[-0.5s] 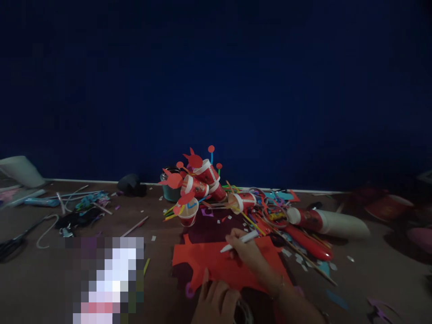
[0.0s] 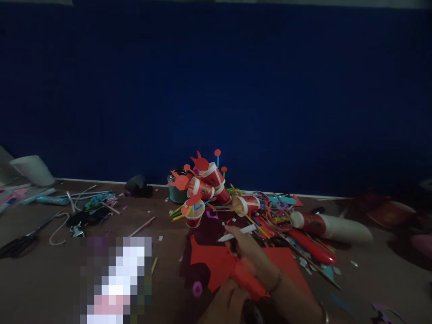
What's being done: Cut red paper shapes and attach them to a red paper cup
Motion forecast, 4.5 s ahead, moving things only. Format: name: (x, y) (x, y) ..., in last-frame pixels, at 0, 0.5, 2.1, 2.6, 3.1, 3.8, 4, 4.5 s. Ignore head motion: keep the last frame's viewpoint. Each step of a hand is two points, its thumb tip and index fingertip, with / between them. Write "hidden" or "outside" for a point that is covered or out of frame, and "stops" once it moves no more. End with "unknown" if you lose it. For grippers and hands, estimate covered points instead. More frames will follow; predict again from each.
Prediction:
white marker with purple end: (237, 233) (237, 235) (245, 243) (239, 249) (242, 243) (242, 243) (246, 241) (242, 245)
red paper sheet with cut edges: (248, 271) (261, 261) (265, 267) (269, 265) stops
small tape roll: (251, 314) (248, 310) hidden hidden (242, 290) (211, 230) stops
left hand: (240, 309)/(250, 301) (236, 299)/(242, 296) unknown
right hand: (227, 227)/(228, 239) (226, 229)/(231, 243) (230, 238)/(235, 243) (227, 247)/(232, 250) (228, 238)/(233, 243) (230, 236)/(235, 243) (234, 235)/(238, 240) (229, 240)/(236, 246)

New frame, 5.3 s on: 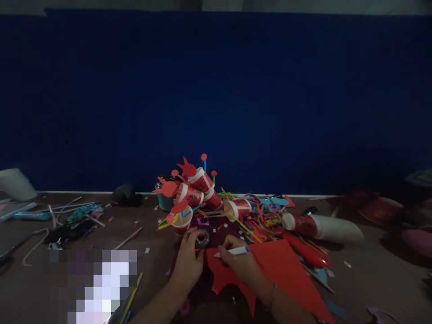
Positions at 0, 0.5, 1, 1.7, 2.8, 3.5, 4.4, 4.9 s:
right hand: (220, 248)/(226, 254) (222, 248)/(228, 254) (223, 250)/(228, 254) (219, 251)/(224, 255) (225, 244)/(233, 250) stops

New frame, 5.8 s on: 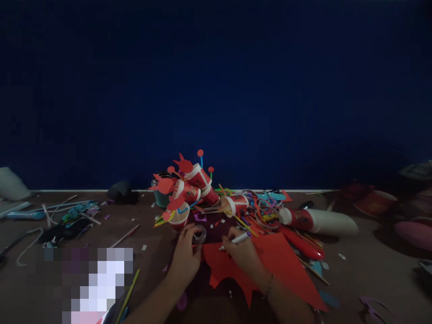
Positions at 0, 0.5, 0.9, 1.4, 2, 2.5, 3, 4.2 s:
left hand: (195, 246)/(201, 232) (195, 246)/(201, 232) (195, 247)/(201, 232) (194, 247)/(201, 232) (194, 247)/(201, 232) (194, 247)/(201, 232) (194, 247)/(201, 232) (214, 271)/(209, 232)
right hand: (223, 237)/(230, 243) (226, 241)/(232, 243) (225, 242)/(231, 245) (218, 241)/(225, 246) (216, 243)/(224, 249) (219, 242)/(226, 248) (218, 246)/(225, 249) (223, 231)/(230, 240)

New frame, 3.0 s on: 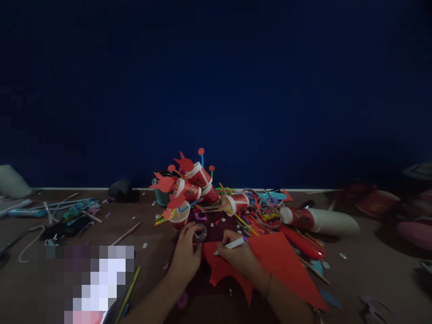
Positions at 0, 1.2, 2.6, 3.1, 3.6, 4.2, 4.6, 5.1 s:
white marker with purple end: (232, 246) (237, 237) (237, 244) stops
red paper sheet with cut edges: (259, 265) (260, 258) stops
left hand: (195, 245)/(202, 231) (214, 269)/(210, 230) (203, 256)/(208, 231) stops
right hand: (218, 245)/(225, 248) (224, 230)/(230, 239) (225, 242)/(230, 245) stops

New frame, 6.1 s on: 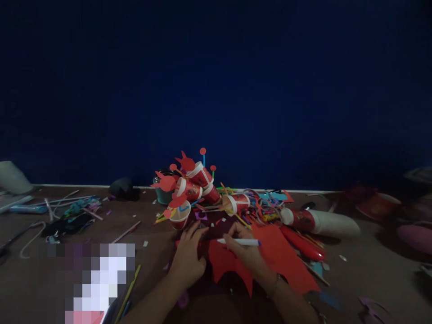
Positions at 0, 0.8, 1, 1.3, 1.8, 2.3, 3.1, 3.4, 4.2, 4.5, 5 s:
white marker with purple end: (240, 241) (232, 245) stops
right hand: (224, 234)/(231, 240) (217, 241)/(224, 246) stops

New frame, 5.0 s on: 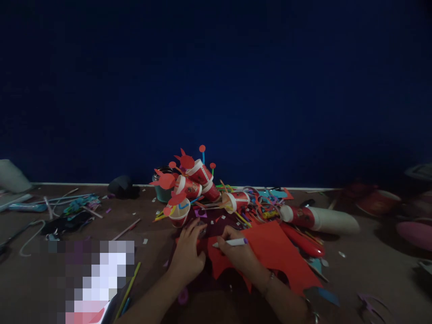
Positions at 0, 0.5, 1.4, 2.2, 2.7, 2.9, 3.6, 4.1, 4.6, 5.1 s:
white marker with purple end: (231, 243) (231, 243) (238, 235) (237, 240) (237, 241) (237, 241) (237, 240) (237, 240) (238, 241) (232, 243)
left hand: (197, 252)/(207, 227) (198, 253)/(208, 227) (209, 253)/(208, 226) (201, 251)/(208, 227) stops
right hand: (218, 237)/(224, 244) (219, 239)/(225, 245) (225, 228)/(228, 235) (224, 235)/(230, 243) (224, 238)/(230, 243) (225, 240)/(230, 244) (224, 235)/(230, 243) (226, 237)/(232, 242) (227, 239)/(233, 243) (218, 241)/(224, 244)

